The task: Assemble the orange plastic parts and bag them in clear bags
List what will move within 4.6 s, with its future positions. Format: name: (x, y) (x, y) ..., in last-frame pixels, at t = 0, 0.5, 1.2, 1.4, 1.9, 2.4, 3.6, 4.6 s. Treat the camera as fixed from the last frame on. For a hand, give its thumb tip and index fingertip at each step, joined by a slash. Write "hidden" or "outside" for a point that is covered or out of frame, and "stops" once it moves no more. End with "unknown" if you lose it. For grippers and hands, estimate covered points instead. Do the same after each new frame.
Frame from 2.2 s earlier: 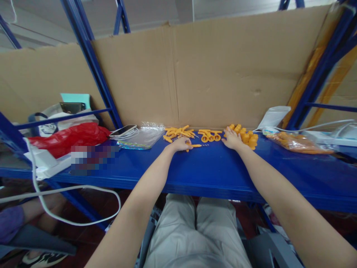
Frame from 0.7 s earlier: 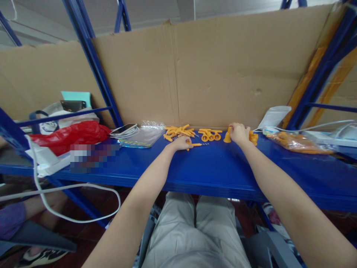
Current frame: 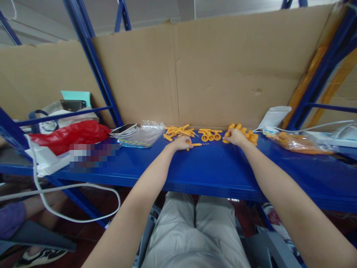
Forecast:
orange T-handle with metal corkscrew: (195, 144) (195, 144) (195, 139) stops
orange plastic corkscrew sleeve: (226, 138) (228, 135) (224, 128) (216, 134) (213, 140) (213, 138) (207, 136) (206, 138)
left hand: (192, 147)/(191, 146) (191, 146)/(191, 145) (192, 141)/(193, 138) (190, 140)/(191, 136) (189, 139)/(190, 136) (189, 140)/(191, 137) (192, 139)/(193, 136) (193, 140)/(194, 137)
right hand: (223, 138)/(225, 134) (225, 135)/(226, 133) (221, 132)/(218, 128) (213, 136)/(213, 135) (211, 146)/(214, 145) (216, 142)/(213, 140) (209, 140)/(203, 132) (207, 134)/(209, 140)

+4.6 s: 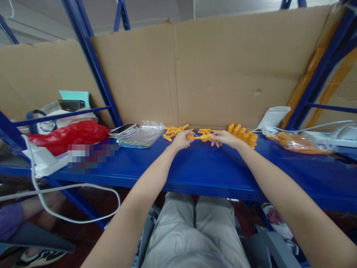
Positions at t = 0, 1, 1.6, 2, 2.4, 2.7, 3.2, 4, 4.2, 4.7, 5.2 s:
orange T-handle with metal corkscrew: (194, 138) (194, 138) (195, 138) (194, 138) (194, 137) (194, 137) (194, 136) (207, 132) (210, 132) (218, 130) (218, 130)
orange plastic corkscrew sleeve: (206, 138) (206, 138) (207, 138) (207, 138) (206, 137) (206, 137) (204, 136) (214, 136) (216, 136) (221, 137) (217, 137)
left hand: (192, 140)/(193, 137) (193, 141)/(193, 137) (193, 141)/(194, 137) (193, 139)/(193, 136) (192, 139)/(192, 136) (193, 139)/(193, 136) (191, 138)/(192, 134) (190, 136)/(193, 128) (191, 138)/(194, 130) (191, 138)/(195, 134) (191, 139)/(195, 134)
right hand: (206, 134)/(208, 141) (207, 130)/(208, 143) (206, 131)/(211, 142) (206, 128)/(209, 139) (207, 129)/(208, 138) (206, 135)/(208, 138) (207, 137)/(207, 133) unknown

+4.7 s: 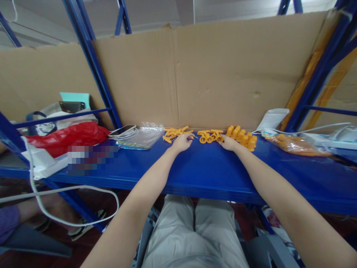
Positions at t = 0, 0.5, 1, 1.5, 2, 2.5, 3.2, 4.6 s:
left hand: (190, 140)/(194, 136) (191, 141)/(194, 136) (191, 141)/(195, 137) (189, 140)/(192, 134) (193, 139)/(196, 136) (193, 134)/(197, 134) (190, 130)/(193, 128) (189, 128)/(191, 122)
right hand: (219, 141)/(217, 137) (217, 140)/(211, 134) (212, 141)/(211, 138) (212, 141)/(213, 138) (211, 143)/(209, 137) stops

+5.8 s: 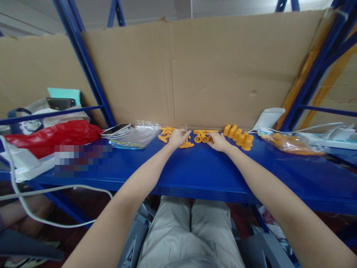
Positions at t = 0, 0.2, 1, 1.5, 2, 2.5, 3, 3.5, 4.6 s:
orange T-handle with metal corkscrew: (186, 133) (186, 136) (181, 135) (184, 137) (184, 137) (185, 138) (185, 138) (187, 138) (189, 140)
orange plastic corkscrew sleeve: (247, 146) (247, 146) (247, 146) (245, 146) (244, 147) (234, 146) (227, 142) (221, 132) (209, 134)
left hand: (190, 131)/(187, 138) (192, 135)/(187, 140) (184, 138)/(182, 138) (189, 138)/(182, 142) (188, 139)/(183, 142) (189, 143)/(184, 147) (189, 144)/(186, 146) (189, 142)/(187, 142) (187, 143)/(188, 139)
right hand: (208, 142)/(204, 135) (208, 142)/(204, 136) (208, 141)/(205, 136) (230, 130)/(231, 129) (239, 138)/(240, 136) (227, 142)/(230, 142) (223, 143)/(227, 138) (219, 134)/(217, 131) (213, 135)/(206, 133)

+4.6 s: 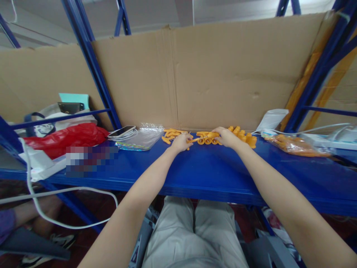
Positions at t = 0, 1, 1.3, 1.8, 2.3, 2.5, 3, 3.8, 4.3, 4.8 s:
orange plastic corkscrew sleeve: (213, 136) (208, 137) stops
right hand: (217, 137)/(210, 134) (209, 139)/(202, 136) (210, 140)/(203, 136) (210, 140)/(205, 133) (210, 140)/(208, 133) (209, 137)/(209, 135) (207, 140)/(211, 139) (207, 132)/(213, 144) (210, 132)/(212, 144) (211, 130)/(212, 144)

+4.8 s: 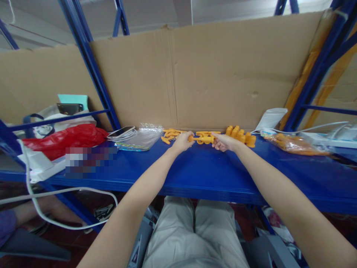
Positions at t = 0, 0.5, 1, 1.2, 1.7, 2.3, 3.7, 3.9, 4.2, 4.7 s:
orange T-handle with metal corkscrew: (194, 138) (194, 139) (194, 139) (194, 139) (195, 139) (194, 139) (196, 121) (204, 123) (208, 125) (208, 125)
orange plastic corkscrew sleeve: (208, 138) (207, 139) (207, 139) (207, 140) (208, 140) (207, 140) (200, 132) (206, 133) (210, 133) (211, 134)
left hand: (192, 141)/(194, 137) (191, 141)/(193, 137) (191, 142)/(193, 138) (191, 141)/(193, 138) (192, 142)/(194, 137) (192, 141)/(194, 137) (191, 125)/(197, 125) (199, 126)/(205, 127) (206, 128)/(210, 129) (206, 128)/(211, 125)
right hand: (210, 130)/(212, 144) (208, 132)/(212, 143) (208, 133)/(212, 140) (206, 135)/(212, 141) (207, 133)/(213, 142) (206, 138)/(209, 141) (217, 144)/(214, 137) stops

